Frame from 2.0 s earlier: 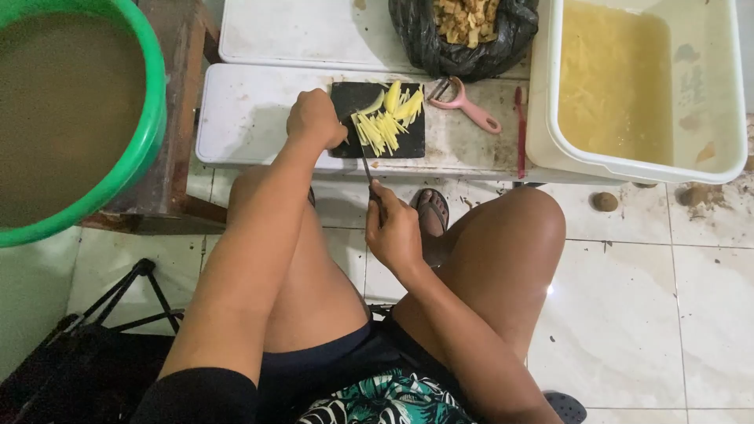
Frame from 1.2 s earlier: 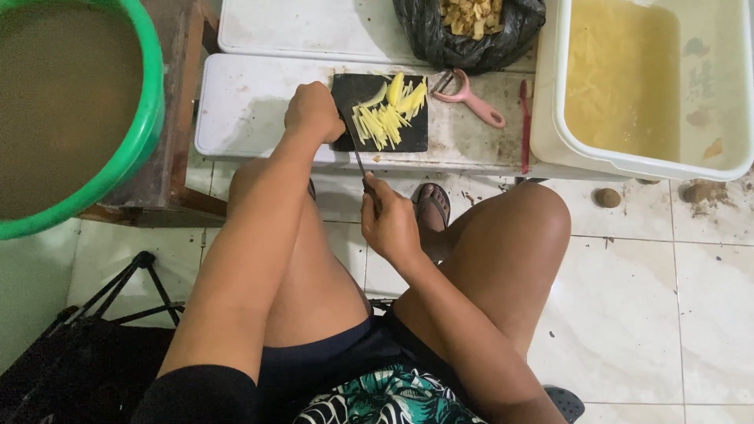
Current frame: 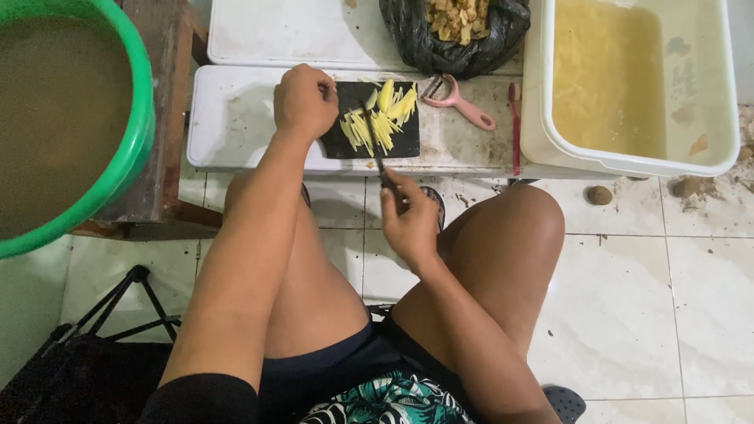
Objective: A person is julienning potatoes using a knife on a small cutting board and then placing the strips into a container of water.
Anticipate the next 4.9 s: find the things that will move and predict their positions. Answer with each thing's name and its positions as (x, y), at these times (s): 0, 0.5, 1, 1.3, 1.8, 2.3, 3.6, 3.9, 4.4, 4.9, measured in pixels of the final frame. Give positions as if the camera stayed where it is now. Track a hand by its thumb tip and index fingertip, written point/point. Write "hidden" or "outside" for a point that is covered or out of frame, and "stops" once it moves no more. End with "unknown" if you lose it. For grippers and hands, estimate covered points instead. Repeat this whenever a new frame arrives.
kitchen knife with dark handle: (377, 153) (425, 132) (427, 132) (421, 143) (355, 169) (362, 163) (353, 166) stops
thick yellow potato slice: (385, 95) (389, 91) (377, 83) (349, 76) (329, 111) hidden (339, 138) stops
left hand: (328, 91)/(335, 102) (393, 104)/(380, 108) (375, 92)/(374, 101) (341, 88)/(340, 100) (324, 123)/(319, 116) (332, 131)/(332, 124) (334, 132)/(327, 131) (334, 134)/(326, 131) (328, 130)/(326, 129) (327, 129)/(326, 135)
right hand: (385, 192)/(386, 171) (430, 170)/(432, 149) (435, 171)/(434, 148) (424, 177)/(425, 155) (368, 199)/(366, 180) (372, 193)/(369, 173) (361, 197)/(360, 178) stops

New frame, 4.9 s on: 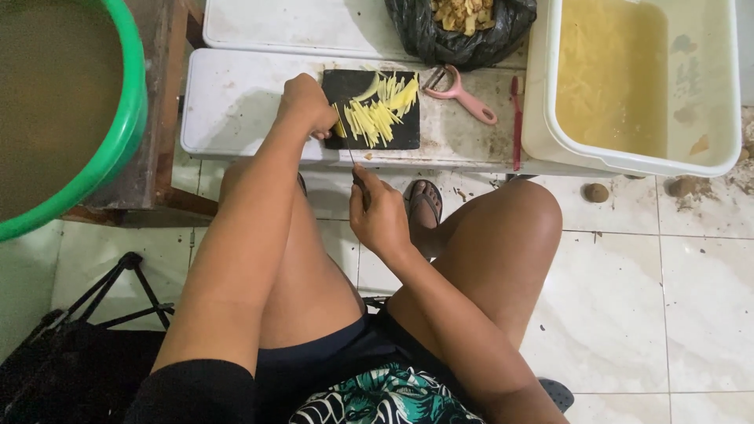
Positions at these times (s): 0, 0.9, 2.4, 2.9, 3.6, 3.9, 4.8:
kitchen knife with dark handle: (350, 155) (357, 164) (352, 153) (352, 155) (351, 152) (350, 152) (380, 153)
left hand: (325, 118)/(325, 125) (323, 124)/(323, 128) (326, 110)/(310, 112) (325, 114)/(313, 111) (324, 115)/(315, 110) (321, 119)/(317, 113) (362, 100)/(348, 89)
right hand: (358, 188)/(357, 165) (368, 206)/(368, 186) (363, 187)/(362, 169) (360, 190)/(359, 171) (357, 187)/(356, 165) (357, 186)/(356, 163) (386, 199)/(382, 172)

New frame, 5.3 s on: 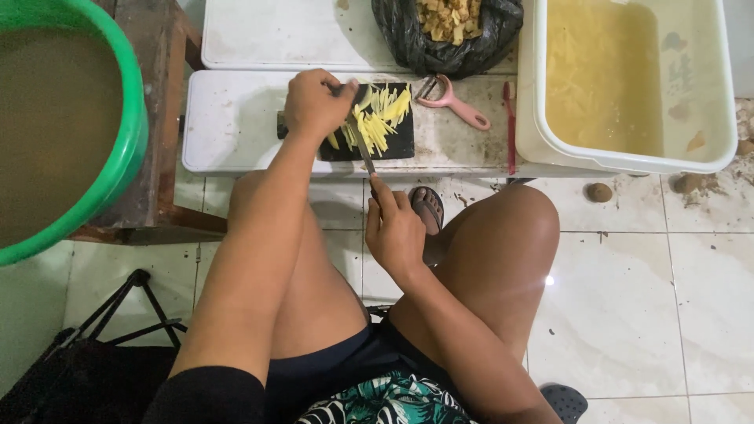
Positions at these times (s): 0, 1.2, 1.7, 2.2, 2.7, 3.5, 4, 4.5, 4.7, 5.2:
kitchen knife with dark handle: (368, 161) (344, 171) (344, 166) (349, 175) (368, 169) (347, 166) stops
left hand: (355, 81)/(343, 96) (321, 132)/(315, 134) (321, 130)/(315, 135) (316, 130)/(313, 137) (333, 104)/(328, 112) (311, 132)/(308, 134) stops
right hand: (375, 203)/(375, 178) (351, 201)/(352, 179) (352, 201)/(351, 182) (360, 210)/(357, 192) (375, 203)/(374, 178) (359, 199)/(357, 179) (356, 199)/(355, 179) stops

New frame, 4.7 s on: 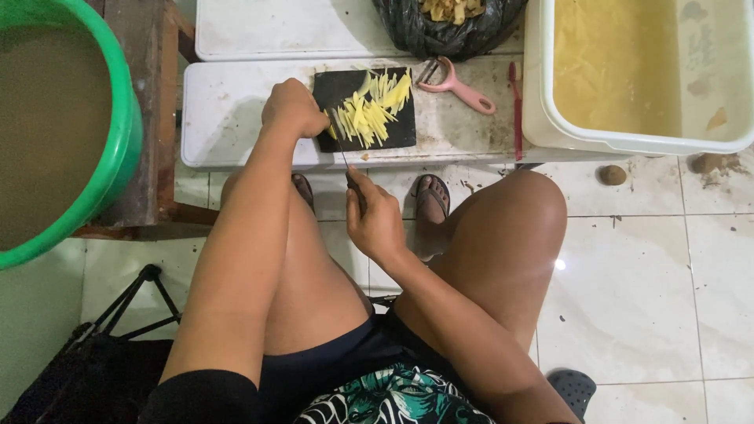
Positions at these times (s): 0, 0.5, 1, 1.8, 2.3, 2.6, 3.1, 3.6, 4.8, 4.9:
kitchen knife with dark handle: (344, 157) (343, 156) (355, 169) (347, 161) (343, 158) (342, 157) (343, 156) (355, 165) (343, 156) (342, 156)
right hand: (353, 191)/(351, 172) (352, 189)/(349, 171) (368, 206)/(364, 185) (359, 195)/(357, 174) (354, 194)/(352, 174) (352, 195)/(351, 175) (351, 189)/(349, 171) (368, 202)/(365, 181) (353, 192)/(352, 174) (353, 193)/(352, 175)

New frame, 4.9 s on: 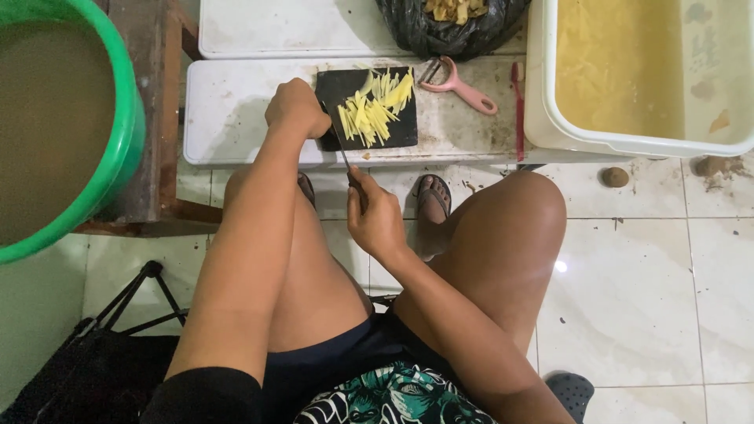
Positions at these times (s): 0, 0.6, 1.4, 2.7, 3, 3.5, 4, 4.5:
kitchen knife with dark handle: (344, 154) (343, 154) (345, 158) (344, 157) (346, 157) (345, 157) (346, 156) (362, 163)
right hand: (355, 192)/(354, 174) (354, 188)/(354, 168) (359, 195)/(356, 173) (356, 194)/(355, 170) (358, 192)/(356, 168) (358, 192)/(355, 168) (361, 190)/(356, 168) (377, 198)/(373, 175)

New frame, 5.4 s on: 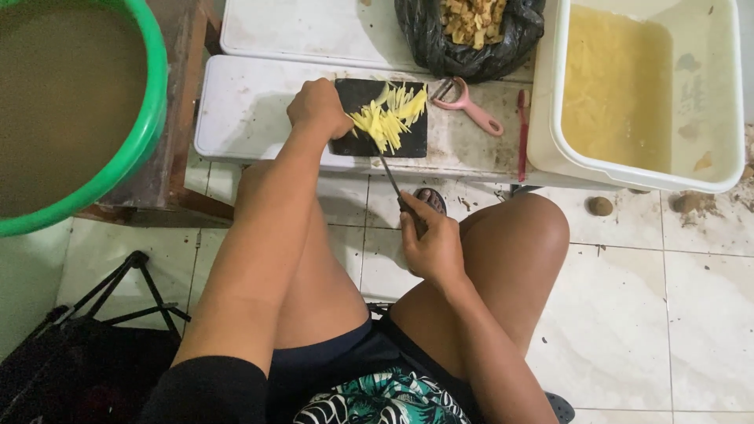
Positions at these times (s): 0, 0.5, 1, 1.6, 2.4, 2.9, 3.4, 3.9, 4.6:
kitchen knife with dark handle: (390, 175) (394, 167) (394, 165) (413, 159) (462, 137) (461, 138) (458, 140) (446, 150) (375, 163)
thin pale potato slice: (382, 97) (382, 97) (382, 97) hidden hidden hidden (380, 96) (347, 93) (329, 113)
left hand: (340, 123)/(329, 113) (342, 101)/(345, 101) (365, 119)/(351, 96) (361, 75)/(353, 72) (407, 112)/(404, 109) (399, 107)/(393, 113) (379, 105)/(379, 95) (347, 106)/(338, 82) (315, 118)/(316, 113)
right hand: (409, 221)/(403, 197) (409, 212)/(404, 190) (407, 207)/(399, 185) (430, 203)/(430, 179) (472, 187)/(480, 158) (472, 187)/(480, 158) (469, 185)/(477, 158) (454, 187)/(453, 166) (385, 187)/(387, 170)

